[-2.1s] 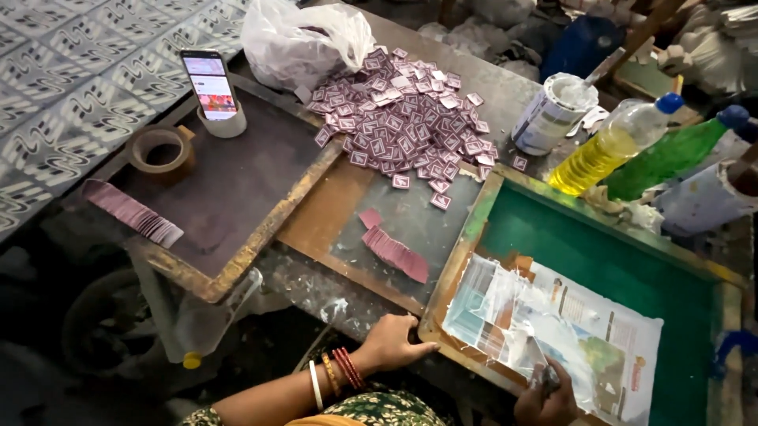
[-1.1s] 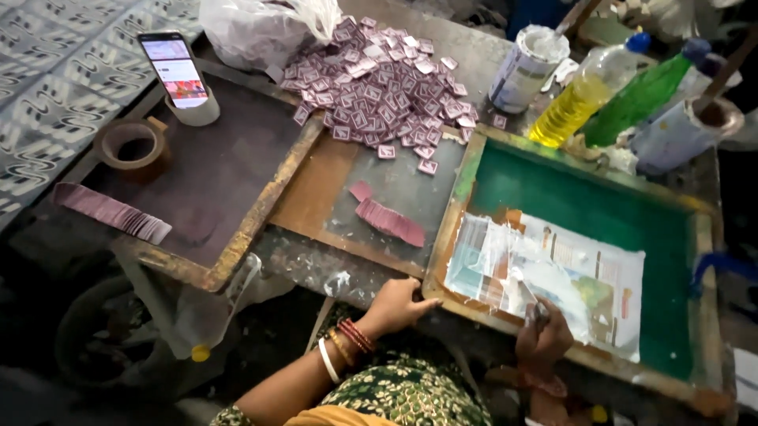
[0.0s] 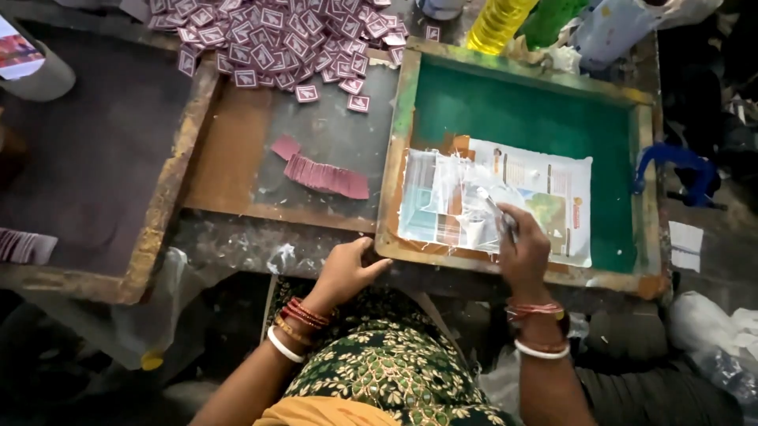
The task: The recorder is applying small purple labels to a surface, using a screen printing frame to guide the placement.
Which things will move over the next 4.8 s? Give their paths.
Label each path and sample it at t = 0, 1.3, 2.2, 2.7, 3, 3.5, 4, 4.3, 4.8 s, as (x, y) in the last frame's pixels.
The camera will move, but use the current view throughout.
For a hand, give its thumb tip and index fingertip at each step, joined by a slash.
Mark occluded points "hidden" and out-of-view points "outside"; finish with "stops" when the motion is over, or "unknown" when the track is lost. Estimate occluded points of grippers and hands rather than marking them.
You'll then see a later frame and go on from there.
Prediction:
wooden screen printing frame with green mesh: (523, 168) (523, 168) (613, 143) (611, 159) (618, 172) (550, 137) (513, 170) (513, 170) (586, 126)
small ink-covered squeegee: (500, 217) (420, 229) hidden hidden hidden (536, 235) (418, 171) (423, 234) (623, 234)
left hand: (389, 263)/(374, 253) (386, 269)/(366, 257) (357, 144)/(347, 136) (385, 216)/(389, 210) (418, 221)/(427, 212) (417, 261)/(418, 253) (380, 272)/(365, 257) (387, 272)/(372, 257) (404, 186)/(400, 183)
right hand: (505, 220)/(508, 206) (422, 259)/(411, 238) (654, 283)/(678, 282) (645, 289)/(675, 291) (678, 294)/(717, 296) (530, 246)/(536, 233) (423, 200)/(410, 184) (432, 264)/(422, 242) (630, 256)/(644, 250)

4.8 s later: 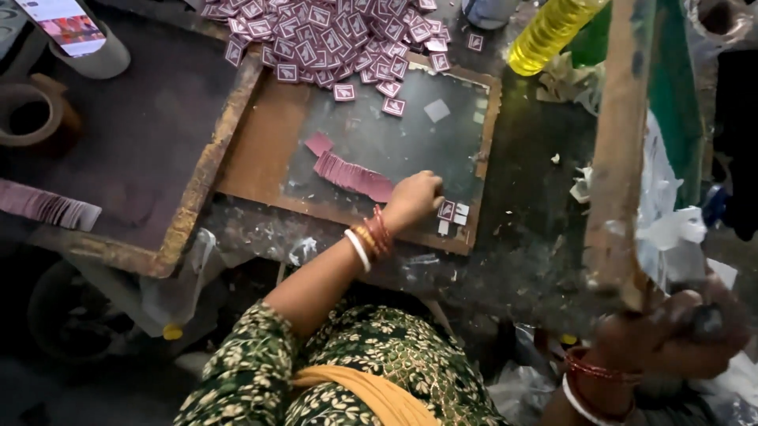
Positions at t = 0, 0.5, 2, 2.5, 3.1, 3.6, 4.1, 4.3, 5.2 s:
wooden screen printing frame with green mesh: (651, 148) (662, 164) (574, 173) (551, 184) (626, 153) (649, 156) (661, 166) (666, 172) (555, 191)
small ink-covered squeegee: (685, 270) (700, 288) (496, 241) (444, 222) (649, 281) (689, 274) (702, 273) (706, 276) (454, 199)
small purple label: hidden (389, 200) hidden hidden (441, 214) hidden hidden hidden hidden
small purple label: hidden hidden hidden hidden hidden (378, 191) (442, 209) (448, 209) hidden
left hand: (441, 191)/(437, 187) (391, 209)/(387, 203) (433, 257)/(425, 252) (401, 269)/(388, 250) (436, 199)/(431, 195) (383, 210)/(376, 200) (435, 222)/(441, 213) (442, 227)/(451, 219) (411, 273)/(387, 255)
right hand: (691, 295)/(706, 289) (700, 317)/(730, 315) (501, 254)/(506, 240) (444, 244)/(437, 225) (634, 286)/(647, 278) (691, 302)/(689, 298) (704, 312)/(721, 305) (719, 311)/(714, 301) (454, 201)/(455, 196)

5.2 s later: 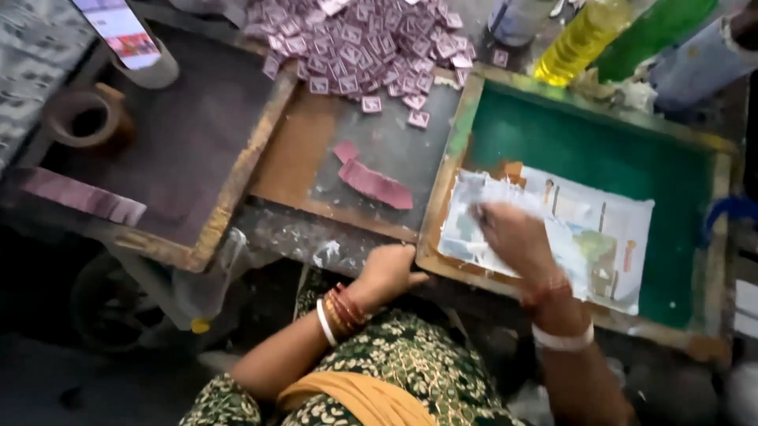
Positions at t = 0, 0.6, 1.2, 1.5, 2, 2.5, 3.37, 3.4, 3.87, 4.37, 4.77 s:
wooden screen printing frame with green mesh: (580, 211) (574, 208) (672, 177) (667, 185) (675, 193) (650, 177) (567, 203) (567, 203) (659, 175) (663, 186) (660, 190)
small ink-covered squeegee: (477, 213) (474, 254) (716, 300) (707, 303) (703, 296) (661, 285) (457, 249) (459, 250) (691, 292) (711, 300) (700, 285)
small purple label: hidden hidden hidden (400, 205) (464, 228) (462, 225) (462, 225) (462, 225) (462, 225) hidden hidden
small purple label: hidden hidden hidden hidden hidden hidden hidden hidden hidden (401, 204) (460, 219)
left hand: (430, 284)/(408, 265) (432, 283)/(415, 268) (449, 175)/(444, 173) (408, 218)/(400, 207) (456, 236)/(464, 228) (456, 258)/(460, 251) (417, 278)/(403, 265) (419, 279)/(406, 265) (459, 208)/(453, 204) (403, 211)/(398, 207) (448, 233)/(458, 226)
right hand: (477, 216)/(478, 211) (485, 281)/(479, 261) (723, 330)/(738, 322) (704, 334)/(739, 337) (714, 332)/(730, 320) (670, 309)/(678, 299) (461, 281)/(452, 258) (465, 281)/(458, 259) (683, 317)/(698, 303) (713, 336)/(732, 335) (714, 312)/(716, 303)

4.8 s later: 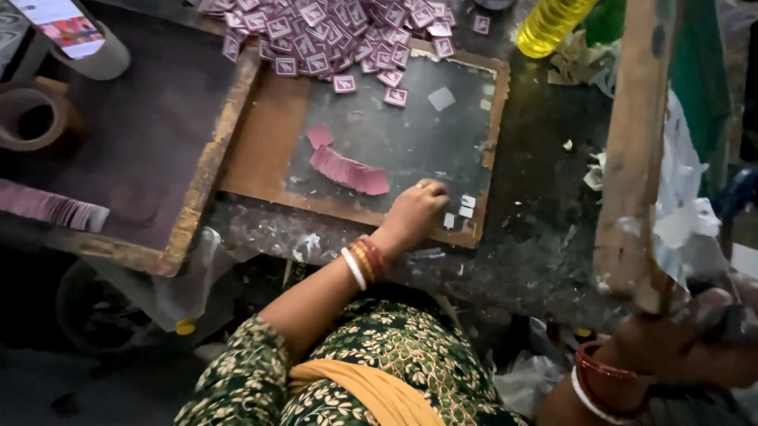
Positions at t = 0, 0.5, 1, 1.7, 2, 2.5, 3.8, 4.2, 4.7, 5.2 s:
wooden screen printing frame with green mesh: (661, 154) (658, 144) (569, 172) (647, 123) (680, 134) (687, 135) (566, 169) (566, 169) (674, 127) (679, 141)
small ink-covered squeegee: (703, 260) (674, 260) (466, 178) (653, 263) (714, 269) (718, 266) (465, 182) (449, 231) (706, 256) (724, 264)
small purple label: hidden hidden hidden hidden hidden (387, 179) hidden hidden (455, 193) hidden
left hand: (435, 211)/(446, 202) (453, 226)/(457, 223) (423, 260)/(395, 240) (452, 207)/(463, 198) (444, 155)/(438, 153) (387, 182)/(384, 180) (413, 260)/(392, 240) (409, 257)/(394, 240) (446, 174)/(437, 171) (387, 196)/(377, 186)
right hand: (718, 291)/(720, 278) (696, 281)/(709, 277) (464, 181)/(464, 171) (644, 281)/(664, 270) (719, 310)/(742, 298) (718, 314)/(732, 313) (462, 187)/(468, 182) (455, 259)/(446, 236) (671, 269)/(698, 256) (719, 311)/(753, 316)

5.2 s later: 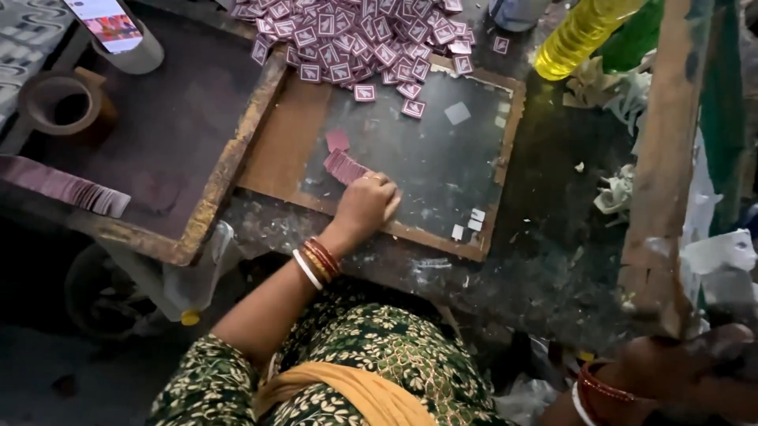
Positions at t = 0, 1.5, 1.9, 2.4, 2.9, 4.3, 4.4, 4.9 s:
wooden screen printing frame with green mesh: (685, 172) (578, 189) (578, 189) (677, 158) hidden (602, 177) (578, 183) (578, 183)
small ink-covered squeegee: (727, 292) (475, 204) (460, 236) (704, 281) hidden (510, 236) (497, 219) (487, 236)
small purple label: (393, 193) hidden hidden (470, 213) hidden hidden hidden hidden
left hand: (398, 208)/(388, 198) (417, 265)/(402, 246) (414, 261)/(402, 245) (461, 196)/(455, 192) (400, 209)/(393, 194) (442, 250)/(435, 255) (435, 265)/(413, 252) (428, 266)/(410, 254)
right hand: (722, 338)/(755, 344) (478, 209)/(481, 203) (468, 264)/(460, 242) (695, 301)/(703, 294) unknown

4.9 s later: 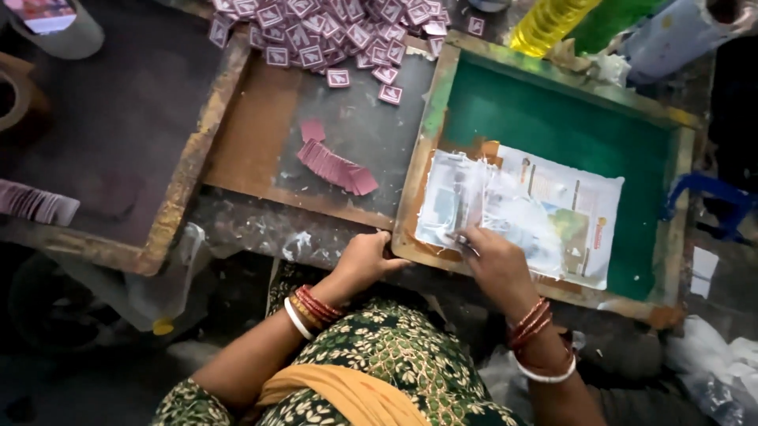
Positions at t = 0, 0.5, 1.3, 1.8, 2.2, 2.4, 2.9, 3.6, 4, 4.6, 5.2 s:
wooden screen printing frame with green mesh: (547, 178) (547, 178) (632, 155) (631, 165) (639, 172) (636, 170) (553, 179) (548, 182) (641, 162) (633, 167) (637, 184)
small ink-covered squeegee: (465, 234) (440, 221) (659, 291) (664, 278) (672, 276) (667, 277) (466, 245) (451, 242) (669, 284) (663, 288) (672, 288)
small purple label: hidden hidden hidden (400, 202) (444, 205) (446, 208) hidden hidden (439, 210) hidden hidden
small purple label: hidden hidden hidden hidden hidden hidden hidden hidden hidden (383, 208) (447, 211)
left hand: (407, 264)/(389, 252) (398, 264)/(382, 249) (413, 131)/(400, 125) (396, 203)/(398, 196) (444, 222)/(448, 214) (441, 227)/(447, 220) (413, 249)/(400, 258) (398, 272)/(389, 253) (434, 194)/(429, 189) (388, 231)/(389, 219) (441, 226)/(449, 221)
right hand: (462, 241)/(460, 229) (446, 244)/(437, 224) (653, 310)/(667, 298) (672, 307)/(683, 303) (677, 305)/(687, 295) (675, 305)/(685, 296) (480, 253)/(482, 238) (455, 271)/(456, 254) (676, 321)/(692, 308) (672, 325)/(689, 313) (687, 317)/(698, 308)

